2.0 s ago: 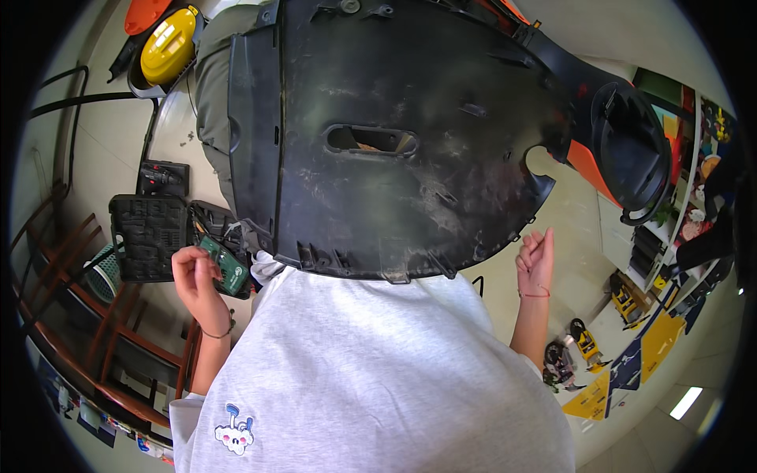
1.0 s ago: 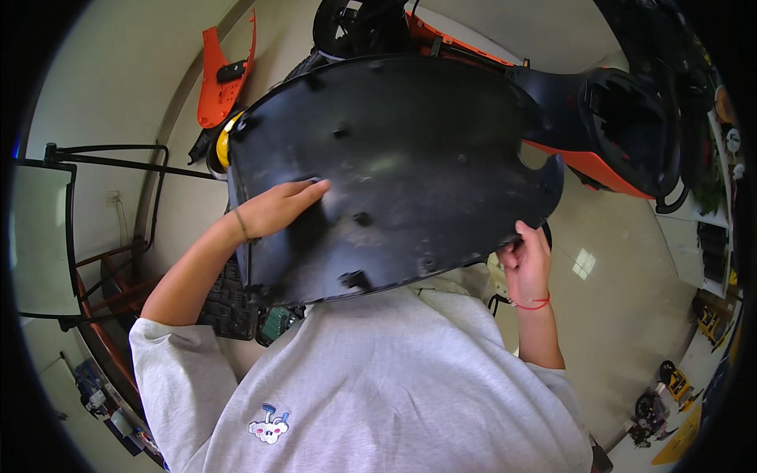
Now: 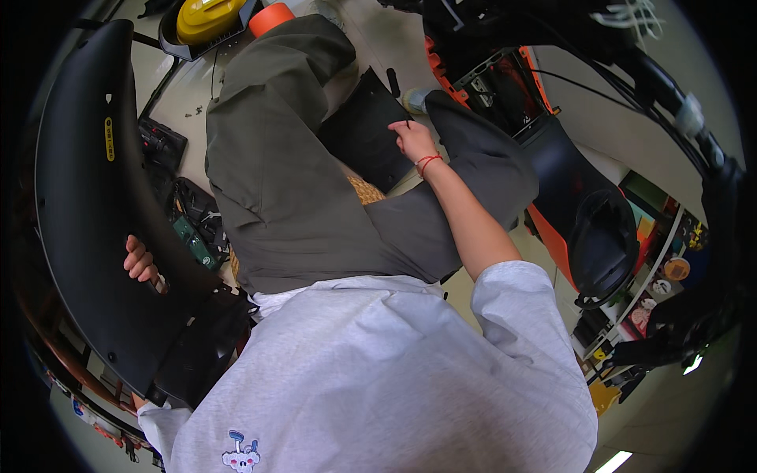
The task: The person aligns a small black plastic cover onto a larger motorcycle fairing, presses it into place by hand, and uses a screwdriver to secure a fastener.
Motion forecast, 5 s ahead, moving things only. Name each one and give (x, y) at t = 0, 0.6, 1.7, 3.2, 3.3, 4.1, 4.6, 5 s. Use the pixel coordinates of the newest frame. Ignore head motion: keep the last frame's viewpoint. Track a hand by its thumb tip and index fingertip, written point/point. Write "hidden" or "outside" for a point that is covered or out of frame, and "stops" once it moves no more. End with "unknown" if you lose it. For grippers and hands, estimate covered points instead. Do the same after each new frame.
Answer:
large black plastic fairing panel: (101, 213) (116, 244) (98, 194) (116, 197) (117, 205) (120, 211) (128, 209) (131, 209)
small black oval cover: (393, 82) (391, 86) (365, 70) (256, 245) (256, 241) (258, 232) (228, 224) (187, 188)
thin black screwdriver shaft: (407, 124) (404, 104) (385, 62) hidden hidden (301, 217) (277, 211) (235, 173)
left hand: (109, 244)/(125, 241) (116, 282)/(130, 275) (82, 238)/(97, 219) (62, 266)/(76, 228) (63, 276)/(74, 238) (46, 307)/(45, 261) (39, 287)/(47, 250) (33, 273)/(54, 254)
right hand: (396, 125)/(390, 131) (395, 106)/(403, 110) (365, 62)/(374, 69) (244, 264)/(266, 245) (243, 261)/(266, 242) (259, 229)/(254, 182) (232, 233)/(214, 184) (189, 215)/(161, 140)

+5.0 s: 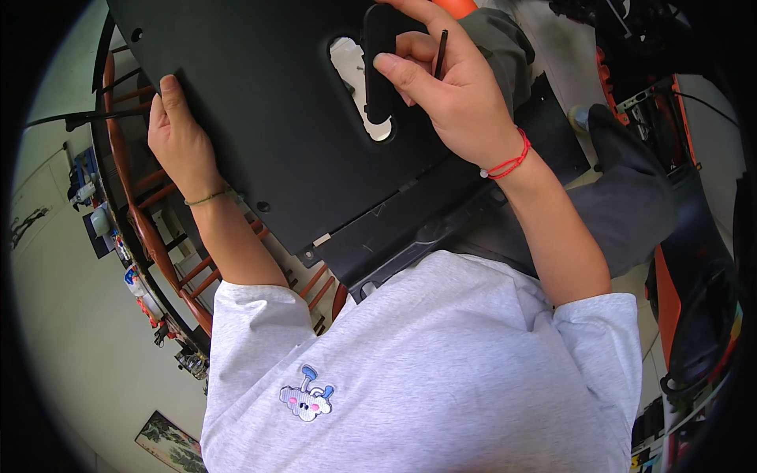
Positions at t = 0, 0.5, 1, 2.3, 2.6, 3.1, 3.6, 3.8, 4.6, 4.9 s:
small black oval cover: (380, 64) (372, 81) (372, 92) (440, 66) (406, 85) (377, 93) (374, 88) stops
thin black screwdriver shaft: (440, 56) (427, 72) (428, 79) (530, 113) (471, 132) (454, 134) (439, 129) (429, 130) (427, 110) (413, 107)
left hand: (164, 78)/(195, 84) (161, 75)/(190, 74) (159, 72)/(187, 75) (161, 66)/(191, 68) (163, 68)/(191, 72) (166, 70)/(194, 72) (166, 70)/(195, 73) (166, 70)/(195, 79) (163, 69)/(192, 72) (164, 66)/(192, 72)
right hand: (380, 74)/(374, 7) (377, 92)/(356, 38) (379, 102)/(353, 44) (466, 93)/(474, 84) (421, 127)/(419, 87) (399, 131)/(396, 80) (399, 126)/(392, 73) (396, 117)/(389, 58) (397, 120)/(375, 31) (398, 106)/(347, 39)

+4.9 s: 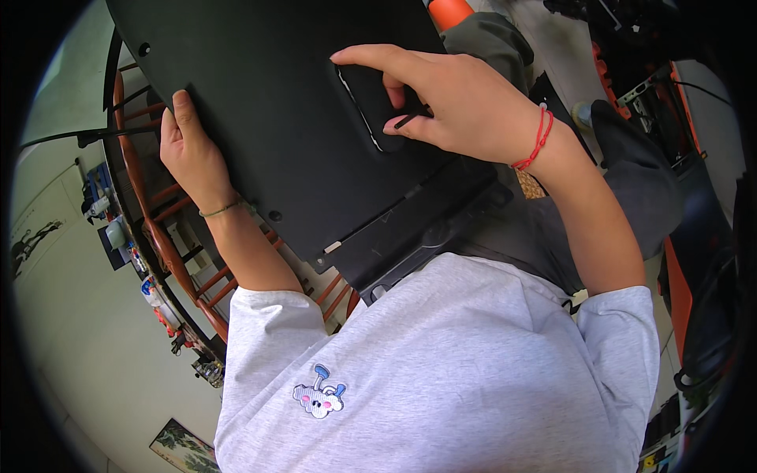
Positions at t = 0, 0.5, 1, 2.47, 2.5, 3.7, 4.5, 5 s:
large black plastic fairing panel: (299, 97) (299, 97) (298, 97) (300, 101) (300, 101) (292, 99) (288, 87) (287, 88)
small black oval cover: (369, 102) (379, 95) (375, 102) (369, 104) (370, 104) (359, 110) (343, 95) (360, 108)
thin black screwdriver shaft: (409, 118) (439, 91) (429, 112) hidden hidden (419, 75) (420, 81) (421, 84)
left hand: (175, 90)/(202, 93) (176, 91)/(202, 90) (177, 94)/(203, 95) (182, 102)/(205, 98) (182, 101)/(205, 97) (179, 108)/(198, 103) (177, 86)/(193, 88) (189, 97)/(208, 96)
right hand: (396, 118)/(342, 59) (398, 121)/(387, 55) (398, 117)/(394, 78) (385, 103)/(394, 99) (386, 104)/(394, 99) (365, 113)/(401, 91) (360, 90)/(402, 18) (370, 107)/(395, 112)

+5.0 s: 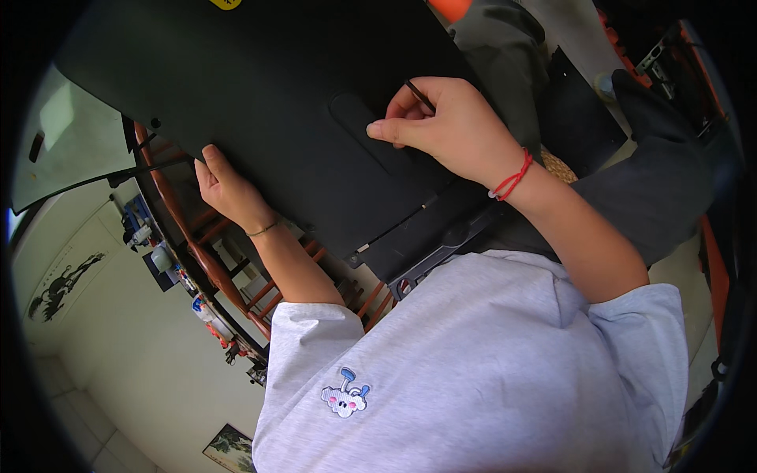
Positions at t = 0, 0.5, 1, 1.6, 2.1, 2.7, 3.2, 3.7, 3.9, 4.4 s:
large black plastic fairing panel: (296, 118) (321, 85) (336, 92) (326, 93) (330, 79) (332, 55) (335, 75) (334, 83) stops
small black oval cover: (364, 132) (394, 121) (408, 113) (410, 111) (408, 110) (391, 70) (389, 96) (392, 108) stops
thin black screwdriver shaft: (420, 97) (464, 36) (477, 30) (480, 23) (454, 67) (433, 42) (424, 98) (452, 134) (450, 125) (448, 122)
left hand: (203, 146)/(222, 139) (210, 115)/(229, 101) (196, 95)/(214, 84) (197, 100)/(221, 98) (206, 88)/(228, 82) (193, 44)/(219, 57) (215, 70)/(245, 81) (212, 85)/(242, 88) unknown
right hand: (373, 131)/(400, 128) (404, 111)/(471, 18) (413, 105)/(477, 7) (414, 101)/(461, 36) (409, 98)/(446, 110) (392, 55)/(419, 81) (396, 95)/(417, 87) (403, 132)/(414, 131) (402, 131)/(409, 139) (406, 127)/(433, 135)

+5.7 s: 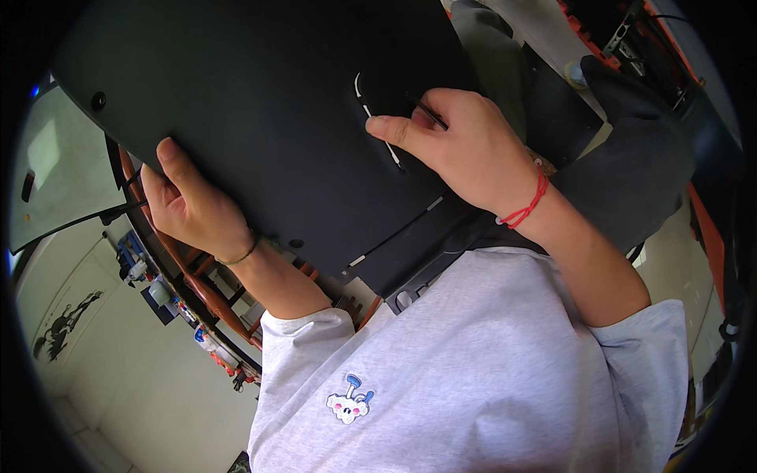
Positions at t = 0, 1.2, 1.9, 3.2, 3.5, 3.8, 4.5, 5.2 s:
large black plastic fairing panel: (296, 112) (303, 121) (316, 126) (319, 124) (320, 123) (319, 123) (337, 115) (338, 108)
small black oval cover: (388, 116) (398, 120) (401, 125) (410, 133) (415, 132) (414, 127) (446, 125) (451, 126)
thin black screwdriver shaft: (431, 114) (441, 78) (445, 159) (430, 187) (444, 148) (472, 86) (493, 81) (489, 91)
left hand: (157, 142)/(185, 138) (159, 131)/(186, 133) (165, 123)/(198, 139) (165, 128)/(198, 138) (165, 131)/(196, 133) (164, 131)/(191, 127) (191, 148)/(164, 109) (208, 163)/(168, 104)
right hand: (377, 131)/(435, 146) (380, 114)/(430, 112) (402, 177)/(432, 136) (416, 191)/(404, 108) (405, 166)/(404, 66) (405, 139)/(467, 23) (421, 116)/(450, 33) (436, 115)/(462, 45)

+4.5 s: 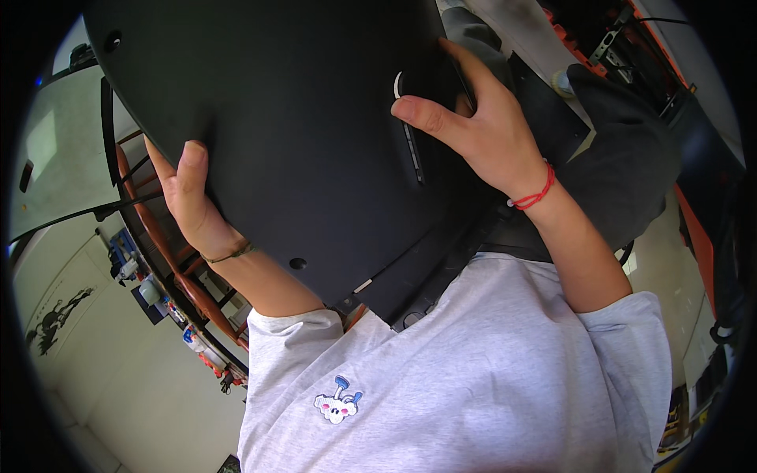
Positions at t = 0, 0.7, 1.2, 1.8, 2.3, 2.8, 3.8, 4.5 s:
large black plastic fairing panel: (319, 118) (320, 112) (308, 114) (300, 109) (302, 112) (303, 117) stops
small black oval cover: (420, 128) (426, 129) (400, 116) (380, 103) (391, 102) (446, 96) (397, 104) (389, 115)
thin black screwdriver shaft: (465, 86) (462, 96) (447, 85) (428, 123) (428, 119) (425, 130) (421, 155) hidden
left hand: (188, 144)/(165, 107) (203, 158)/(169, 103) (173, 164)/(155, 108) (191, 122)/(195, 90) (195, 131)/(192, 89) (197, 134)/(188, 95) (199, 139)/(189, 100) (189, 140)/(189, 106)
right hand: (394, 119)/(428, 43) (409, 118)/(439, 53) (379, 102)/(426, 48) (382, 154)/(403, 130) (404, 156)/(414, 114) (447, 137)/(458, 134) (394, 163)/(418, 109) (390, 164)/(391, 114)

